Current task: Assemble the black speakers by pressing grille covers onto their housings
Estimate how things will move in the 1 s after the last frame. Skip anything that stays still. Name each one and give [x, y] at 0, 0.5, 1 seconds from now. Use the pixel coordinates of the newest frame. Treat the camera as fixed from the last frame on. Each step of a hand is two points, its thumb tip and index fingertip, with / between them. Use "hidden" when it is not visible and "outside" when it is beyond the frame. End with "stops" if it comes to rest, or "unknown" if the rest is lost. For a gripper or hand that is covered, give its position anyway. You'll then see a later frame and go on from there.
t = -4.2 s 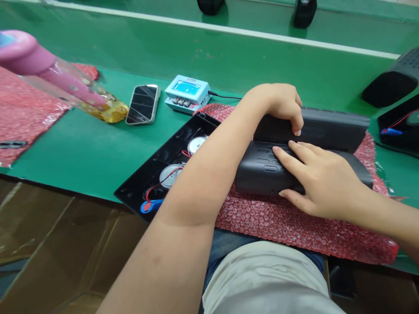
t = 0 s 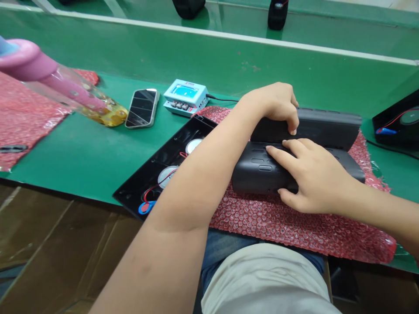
right hand: [281, 185]/[268, 149] [281, 186]/[268, 149] [277, 192]/[269, 157]

